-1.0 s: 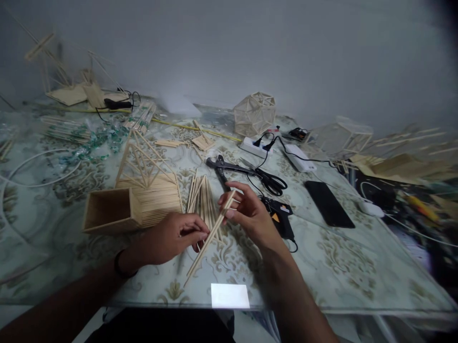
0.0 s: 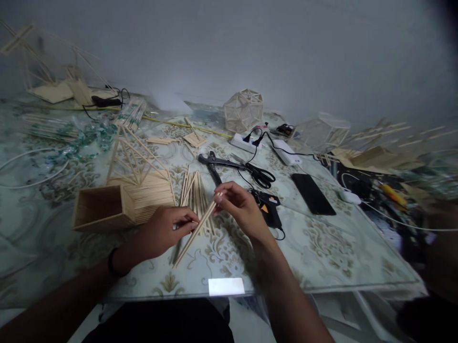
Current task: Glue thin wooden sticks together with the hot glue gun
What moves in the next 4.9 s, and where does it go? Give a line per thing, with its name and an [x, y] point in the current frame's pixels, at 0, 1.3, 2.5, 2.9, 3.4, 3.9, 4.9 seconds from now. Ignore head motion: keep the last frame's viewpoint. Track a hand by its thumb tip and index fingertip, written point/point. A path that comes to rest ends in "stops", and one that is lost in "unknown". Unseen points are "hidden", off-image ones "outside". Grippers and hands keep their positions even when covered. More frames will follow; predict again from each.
ladder-like wooden stick assembly: [198, 229] [199, 229] [192, 213] stops
left hand: [196, 224]/[199, 227] [201, 230]/[195, 225] [194, 212]/[187, 207] [196, 213]/[190, 210] [195, 212]/[189, 208] stops
right hand: [213, 197]/[215, 194] [206, 201]/[209, 194] [189, 219]/[194, 209] [191, 217]/[191, 208] [191, 218]/[192, 209] [190, 219]/[196, 209] [184, 218]/[189, 217]

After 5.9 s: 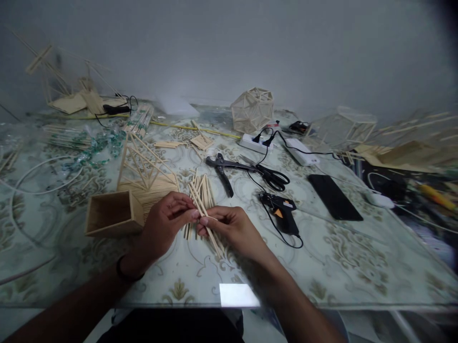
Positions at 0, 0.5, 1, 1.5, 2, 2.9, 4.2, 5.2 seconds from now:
ladder-like wooden stick assembly: [204, 217] [205, 219] [207, 219] [207, 219] [209, 219] [202, 220] [200, 218] [211, 236]
left hand: [200, 212]/[192, 207] [200, 218]/[198, 214] [199, 220]/[198, 225] [201, 218]/[201, 226] [200, 219]/[198, 217] [192, 198]/[188, 197] [203, 220]/[198, 209] [210, 248]/[211, 229]
right hand: [198, 221]/[196, 227] [200, 222]/[197, 227] [201, 220]/[200, 226] [200, 220]/[201, 225] [202, 218]/[202, 225] [195, 228]/[199, 230] [201, 231]/[204, 237] [230, 240]/[225, 241]

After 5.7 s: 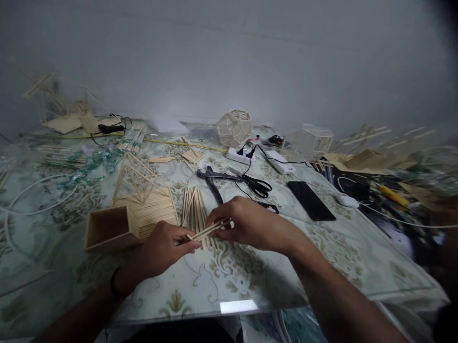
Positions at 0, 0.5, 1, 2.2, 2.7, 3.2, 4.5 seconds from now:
ladder-like wooden stick assembly: [203, 232] [202, 216] [201, 221] [184, 212] [184, 212] [185, 211] [192, 220]
left hand: [200, 243]/[197, 252] [198, 229]/[196, 233] unknown
right hand: [217, 233]/[209, 233] [212, 210]/[214, 209] [212, 201]/[210, 189] [191, 223]/[192, 227] [191, 221]/[196, 226] [190, 220]/[195, 225] [194, 212]/[197, 208]

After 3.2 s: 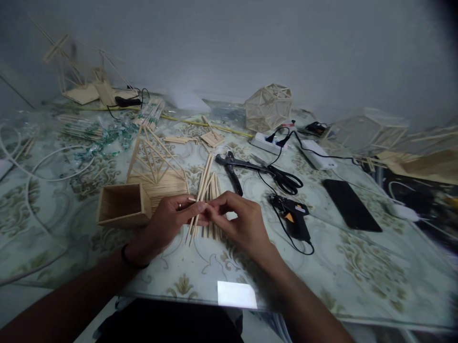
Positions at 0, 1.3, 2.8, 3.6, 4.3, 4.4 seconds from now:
ladder-like wooden stick assembly: [200, 197] [209, 208] [207, 214] [221, 214] [224, 233] [223, 231]
left hand: [210, 207]/[207, 211] [219, 217]/[215, 222] [216, 222]/[213, 223] [215, 222]/[215, 229] [219, 238]/[223, 236] [217, 235]/[222, 233]
right hand: [206, 207]/[211, 213] [213, 200]/[216, 195] [211, 201]/[218, 201] [237, 218]/[233, 204] [256, 247]/[253, 219] [246, 230]/[244, 219]

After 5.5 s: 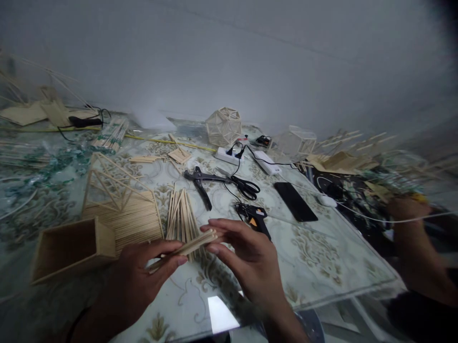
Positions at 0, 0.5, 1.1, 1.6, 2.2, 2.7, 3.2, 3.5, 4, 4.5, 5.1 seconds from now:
ladder-like wooden stick assembly: [183, 251] [182, 251] [173, 252] [174, 254] [175, 258] [175, 258] [176, 258] [176, 258] [174, 256] [168, 247] [157, 234]
black hot glue gun: [253, 217] [255, 218] [271, 208] [255, 217] [229, 232] [226, 232] [225, 230] [225, 228] [234, 212] [223, 205] [223, 205]
left hand: [182, 256]/[185, 251] [185, 256]/[187, 256] [183, 243]/[183, 251] [184, 243]/[183, 251] [185, 248]/[185, 252] [185, 248]/[185, 253] [186, 250]/[184, 255] [187, 251]/[184, 256] [184, 249]/[181, 254] [180, 242]/[177, 248] [165, 220]/[167, 231]
right hand: [210, 243]/[208, 225] [250, 223]/[261, 231] [259, 217]/[261, 223] unknown

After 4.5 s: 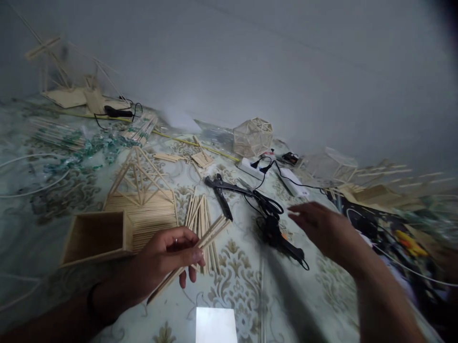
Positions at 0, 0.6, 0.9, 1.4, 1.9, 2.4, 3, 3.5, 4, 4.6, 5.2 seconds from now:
ladder-like wooden stick assembly: [192, 255] [182, 239] [184, 239] [189, 241] [191, 239] [195, 239] [185, 242] [188, 243] [195, 245] [199, 247] [199, 248]
short wooden stick piece: hidden hidden hidden hidden hidden [210, 167] [232, 182] [233, 213] [221, 211] [221, 215] [220, 215]
left hand: [207, 253]/[199, 257] [195, 227]/[191, 237] [196, 228]/[192, 234] [199, 236]/[194, 243] [200, 237]/[194, 244] [201, 238]/[194, 248] [194, 232]/[191, 240] [198, 232]/[193, 240] [197, 237]/[197, 242] [200, 242]/[202, 247] [198, 241]/[202, 246]
right hand: [279, 215]/[278, 213] [194, 168]/[195, 162] [197, 166]/[199, 162] [229, 166]/[232, 167] [210, 164]/[211, 161] [209, 163]/[211, 162] [235, 180]/[237, 181] [229, 217]/[231, 208] [219, 222]/[224, 209] [216, 223]/[224, 211] [215, 222]/[220, 211]

